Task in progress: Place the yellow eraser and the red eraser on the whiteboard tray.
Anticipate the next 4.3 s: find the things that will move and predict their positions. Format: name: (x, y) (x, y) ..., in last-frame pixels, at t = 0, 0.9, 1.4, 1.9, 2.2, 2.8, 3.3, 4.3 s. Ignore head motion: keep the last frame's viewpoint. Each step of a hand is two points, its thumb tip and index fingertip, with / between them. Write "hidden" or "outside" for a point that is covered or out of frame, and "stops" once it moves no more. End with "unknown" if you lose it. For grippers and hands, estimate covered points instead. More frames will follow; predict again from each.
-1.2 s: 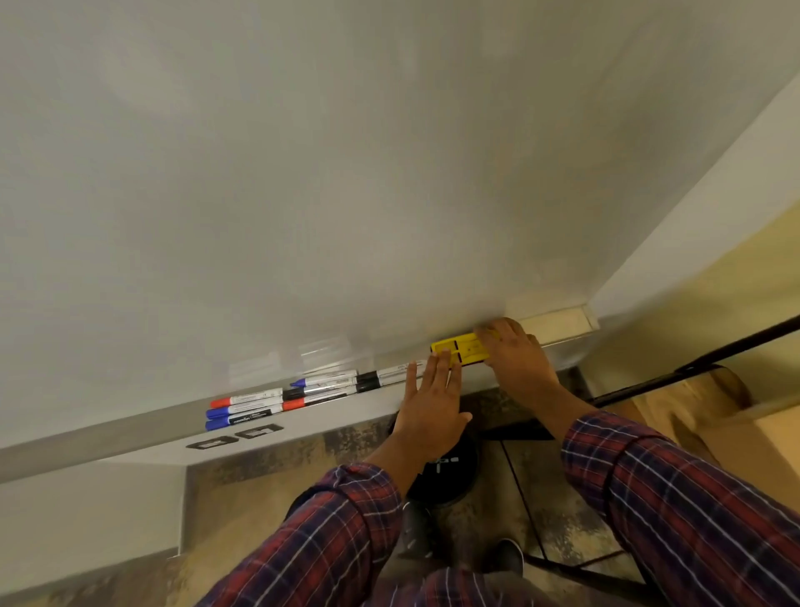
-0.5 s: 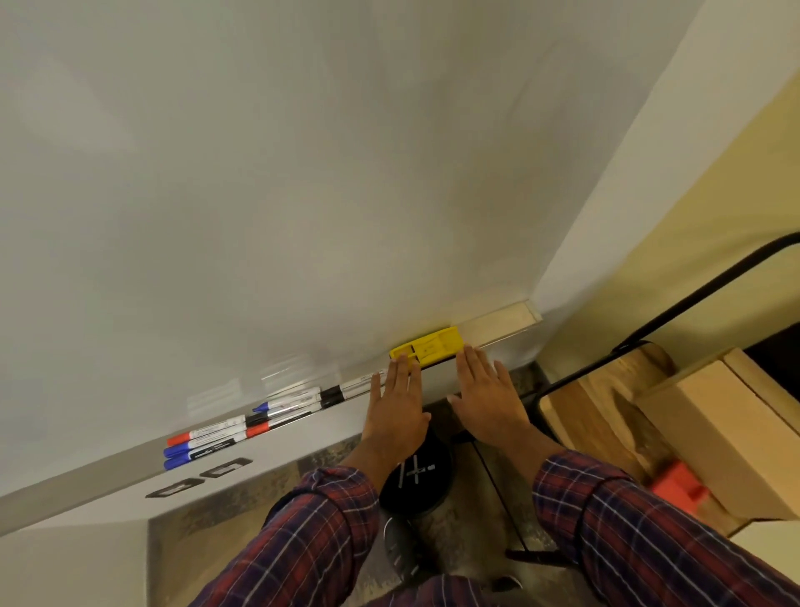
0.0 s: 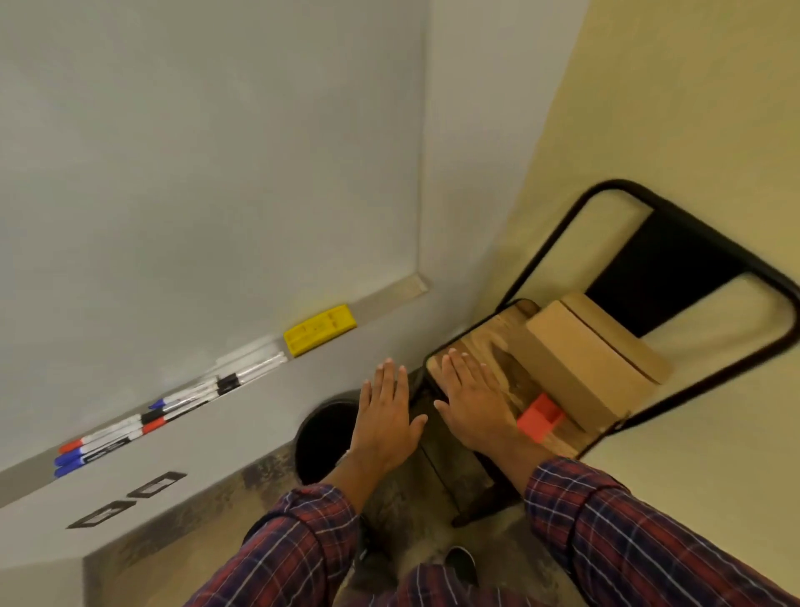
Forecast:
red eraser: (539, 418) (539, 418) (492, 439) (296, 463) (157, 483) outside outside outside
left hand: (429, 413)/(405, 367) (527, 464)/(512, 420) (460, 459)/(458, 418) (261, 493)/(264, 446) (116, 518)/(104, 475) outside outside outside
right hand: (440, 401)/(452, 357) (548, 458)/(554, 409) (507, 454)/(504, 394) (322, 470)/(316, 427) (177, 488)/(175, 446) outside/(2, 474) (4, 500)/(4, 471) outside/(3, 465)

